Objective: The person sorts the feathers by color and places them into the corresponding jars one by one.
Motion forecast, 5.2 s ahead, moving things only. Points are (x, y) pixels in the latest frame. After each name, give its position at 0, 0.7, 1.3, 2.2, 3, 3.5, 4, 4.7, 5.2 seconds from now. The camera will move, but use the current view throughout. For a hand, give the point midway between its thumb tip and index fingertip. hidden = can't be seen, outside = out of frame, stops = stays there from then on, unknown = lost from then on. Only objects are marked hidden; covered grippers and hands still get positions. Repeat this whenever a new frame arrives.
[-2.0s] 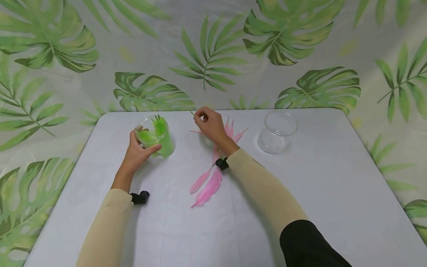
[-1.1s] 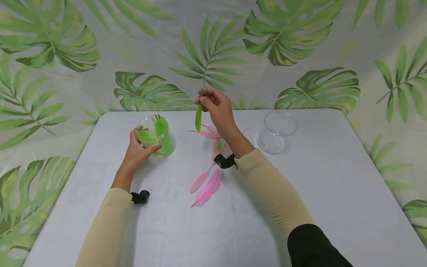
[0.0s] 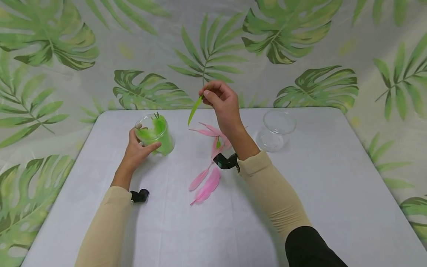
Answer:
green feather: (194, 110) (191, 110) (165, 110) (158, 126) hidden hidden hidden hidden hidden
green feather: (219, 144) (219, 144) (219, 144) (219, 144) (219, 144) (219, 144) (219, 144) (219, 156) (218, 153)
right hand: (208, 91) (205, 93) (175, 95) (163, 121) (190, 118) (218, 124) (227, 143) (222, 141) (220, 143)

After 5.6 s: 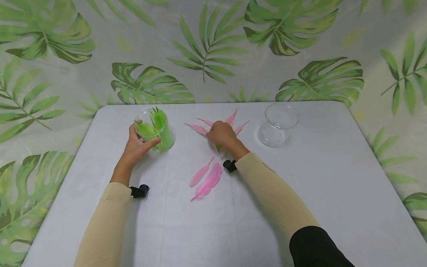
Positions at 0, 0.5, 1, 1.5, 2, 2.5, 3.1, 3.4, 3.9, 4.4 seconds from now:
green feather: (218, 148) (213, 142) (210, 131) (205, 124) (201, 123) (197, 122) (174, 120) (162, 121) (162, 129) (161, 129)
right hand: (216, 136) (209, 127) (209, 115) (207, 109) (205, 109) (202, 110) (188, 107) (177, 108) (174, 117) (171, 114)

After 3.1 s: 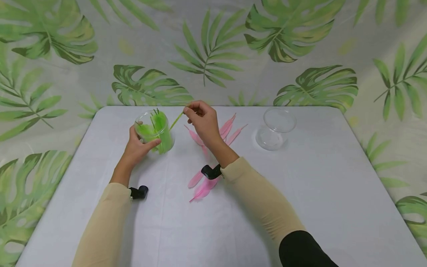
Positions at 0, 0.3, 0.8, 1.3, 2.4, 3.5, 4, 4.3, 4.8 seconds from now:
green feather: (176, 121) (164, 122) (163, 130) (163, 130) hidden hidden hidden hidden hidden
right hand: (189, 110) (179, 110) (175, 119) (172, 116) (172, 124) (216, 143) (217, 152) (221, 148) (279, 125)

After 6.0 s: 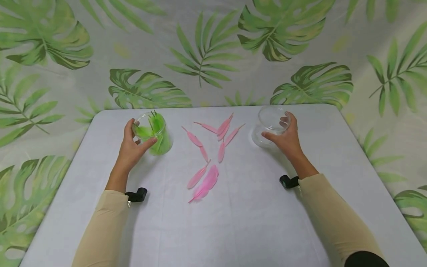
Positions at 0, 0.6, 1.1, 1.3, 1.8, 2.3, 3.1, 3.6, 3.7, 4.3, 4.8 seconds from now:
slim pale pink feather: (197, 177) (197, 177) (197, 177) (197, 177) (197, 177) hidden hidden (193, 170) (188, 169) (216, 118) (235, 104)
left hand: (148, 128) (138, 121) (178, 128) (196, 144) (209, 166) (208, 164) (208, 162) (208, 148) (208, 143) (207, 104) (222, 93)

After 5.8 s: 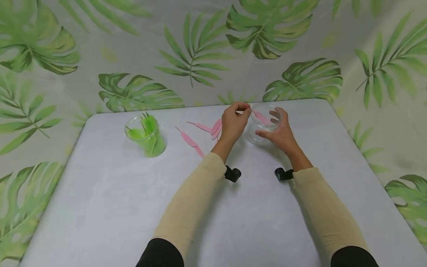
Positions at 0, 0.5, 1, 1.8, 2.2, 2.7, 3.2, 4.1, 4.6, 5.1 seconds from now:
slim pale pink feather: (261, 118) (265, 128) hidden hidden hidden hidden hidden hidden hidden hidden
large bright pink feather: hidden hidden (204, 184) (204, 184) (205, 189) (209, 180) (210, 172) (211, 159) (220, 123) (235, 91)
left hand: (252, 109) (255, 111) (227, 134) (191, 204) (189, 201) (193, 187) (192, 177) (193, 154) (202, 117) (218, 87)

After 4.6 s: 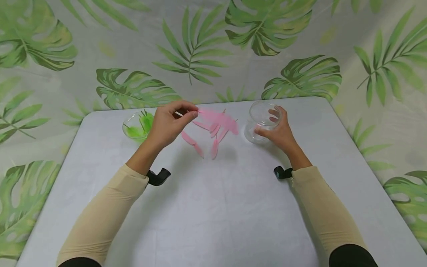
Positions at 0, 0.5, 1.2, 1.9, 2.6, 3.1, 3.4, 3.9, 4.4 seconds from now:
large bright pink feather: (219, 119) (234, 87) (266, 103) (258, 111) (258, 119) (263, 120) stops
left hand: (201, 113) (217, 82) (253, 98) (246, 104) (255, 103) (215, 107) (196, 124) (183, 127) (183, 129)

